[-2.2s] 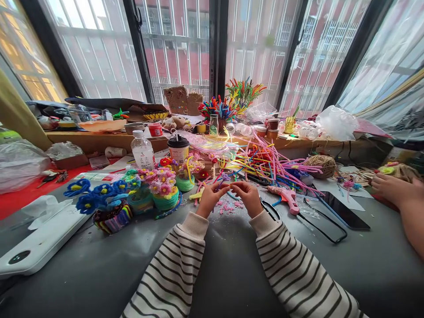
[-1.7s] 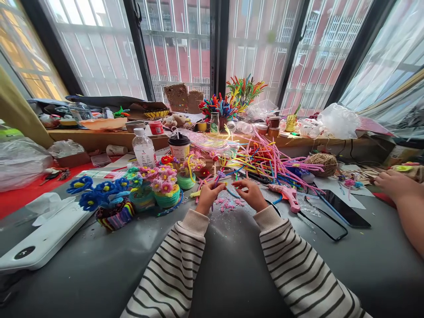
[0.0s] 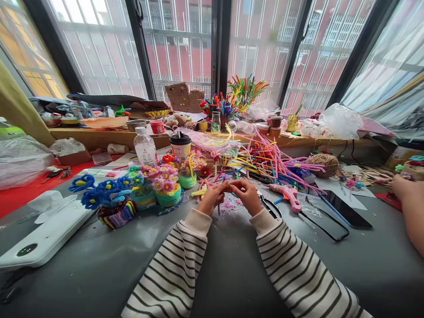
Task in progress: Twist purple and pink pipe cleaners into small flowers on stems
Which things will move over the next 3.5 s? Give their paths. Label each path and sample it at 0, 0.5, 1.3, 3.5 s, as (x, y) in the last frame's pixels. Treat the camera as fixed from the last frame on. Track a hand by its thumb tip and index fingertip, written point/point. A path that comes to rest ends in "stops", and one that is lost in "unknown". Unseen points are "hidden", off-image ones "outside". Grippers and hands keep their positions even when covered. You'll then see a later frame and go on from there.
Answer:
right hand: (231, 186)/(229, 186) (232, 185)/(229, 186) (232, 186)/(230, 187) (238, 199)/(241, 201)

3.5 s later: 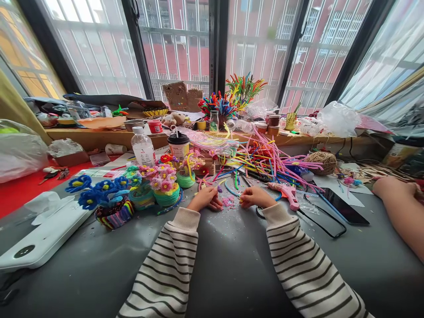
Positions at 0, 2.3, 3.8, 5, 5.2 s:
pink hot glue gun: (286, 192) (284, 187) (257, 172) (254, 171) (253, 171)
right hand: (237, 198)/(240, 199) (283, 191)/(294, 187) (255, 180)/(263, 171) unknown

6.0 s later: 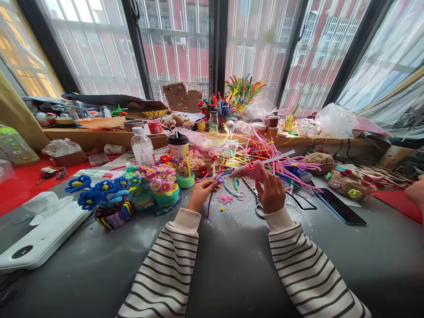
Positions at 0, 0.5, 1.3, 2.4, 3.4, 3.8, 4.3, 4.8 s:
purple pipe cleaner flower: (215, 183) (193, 173) (168, 167) (214, 188) (209, 185) (205, 183) stops
pink hot glue gun: (252, 171) (261, 172) (263, 174) (278, 189) stops
left hand: (220, 184)/(220, 185) (193, 174)/(196, 175) (172, 170)/(172, 171) (224, 205)/(218, 197) (225, 201)/(216, 191) (223, 192)/(212, 186) stops
right hand: (257, 181)/(259, 170) (257, 180)/(268, 174) (258, 181)/(266, 175) (277, 193)/(281, 194) (288, 197)/(289, 197) (288, 198)/(289, 199) (249, 188)/(248, 190) (225, 190)/(224, 191)

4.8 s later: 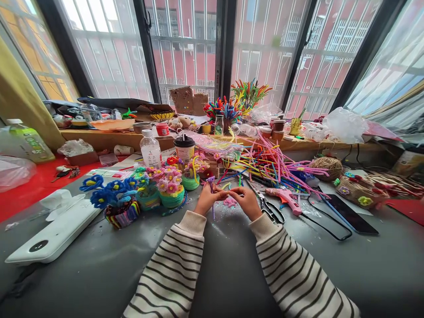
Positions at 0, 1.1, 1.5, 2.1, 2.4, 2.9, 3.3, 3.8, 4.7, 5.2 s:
purple pipe cleaner flower: (211, 185) (225, 183) (231, 188) (232, 189) stops
left hand: (229, 192)/(217, 188) (227, 187)/(226, 192) (229, 191)/(231, 195) (230, 193)/(233, 198) (230, 193)/(232, 200) (232, 196)/(236, 197) (231, 196)/(235, 198) (230, 195)/(234, 195) (230, 196)/(235, 196) (231, 196)/(234, 199)
right hand: (230, 192)/(229, 193) (244, 184)/(242, 185) (241, 186)/(241, 186) (238, 189)/(237, 188) (238, 189)/(237, 188) (238, 190)/(237, 189) (237, 190)/(236, 189) (239, 190)/(237, 188) (239, 191)/(237, 192) (239, 192)/(236, 192)

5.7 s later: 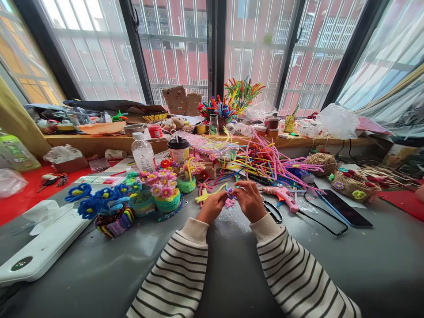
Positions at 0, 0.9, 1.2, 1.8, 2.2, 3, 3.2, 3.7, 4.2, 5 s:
purple pipe cleaner flower: (230, 192) (230, 192) (230, 193) (230, 193) (230, 192) (219, 186) (219, 187) (219, 188) (222, 190) (210, 181)
left hand: (228, 197)/(230, 201) (228, 197)/(229, 202) (228, 197)/(230, 202) (228, 197)/(229, 202) (228, 197)/(230, 202) (221, 190)/(224, 188) (222, 191)/(224, 189) (227, 195)/(227, 190) (227, 194)/(228, 193) unknown
right hand: (236, 192)/(232, 193) (235, 192)/(231, 193) (236, 192)/(231, 193) (235, 193)/(231, 194) (235, 193)/(231, 193) (223, 201)/(223, 198) (218, 204)/(219, 205) (228, 196)/(226, 196) (225, 198)/(222, 201) (244, 195)/(245, 197)

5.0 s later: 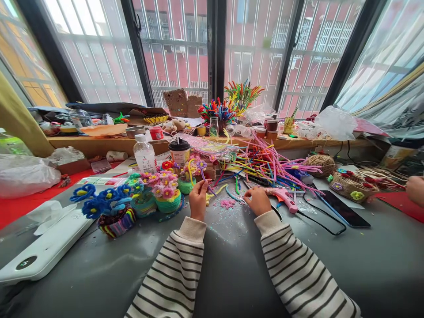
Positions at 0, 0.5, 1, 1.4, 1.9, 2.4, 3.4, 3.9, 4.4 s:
purple pipe cleaner flower: (211, 182) (203, 177) (207, 178) (207, 180) (206, 180) (208, 178) (217, 178) (220, 176) (212, 177)
thin dark wire stem: hidden hidden hidden hidden hidden (247, 201) (230, 190) (233, 189) (228, 195)
right hand: (244, 196)/(245, 198) (244, 204)/(247, 204) (245, 205)/(248, 203) (244, 197)/(244, 198) (245, 204)/(250, 202) (250, 205)/(251, 204) (223, 201)/(225, 206) (227, 196)/(229, 202) (225, 206)/(228, 218)

